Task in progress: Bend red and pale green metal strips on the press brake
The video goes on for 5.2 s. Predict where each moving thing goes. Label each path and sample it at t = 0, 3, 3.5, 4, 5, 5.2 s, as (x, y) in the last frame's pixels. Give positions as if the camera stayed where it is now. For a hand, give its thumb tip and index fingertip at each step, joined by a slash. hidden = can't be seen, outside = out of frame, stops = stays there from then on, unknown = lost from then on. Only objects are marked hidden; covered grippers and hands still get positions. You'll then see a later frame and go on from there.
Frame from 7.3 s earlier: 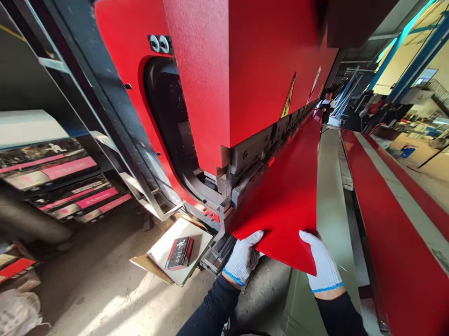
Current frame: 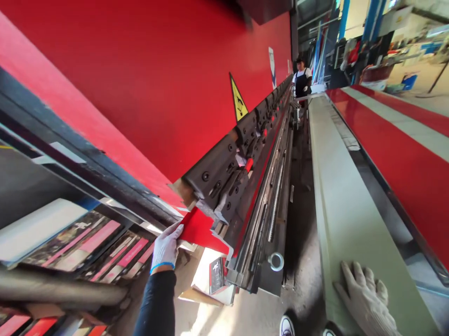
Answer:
long red metal strip with pale green underside: (207, 229) (287, 190) (351, 177) (307, 160) (285, 179) (275, 189)
right hand: (340, 281)/(345, 265) (323, 228)/(315, 219) (413, 193)/(399, 199) (294, 176)/(318, 192) (312, 199)/(308, 194) (298, 206)/(299, 204)

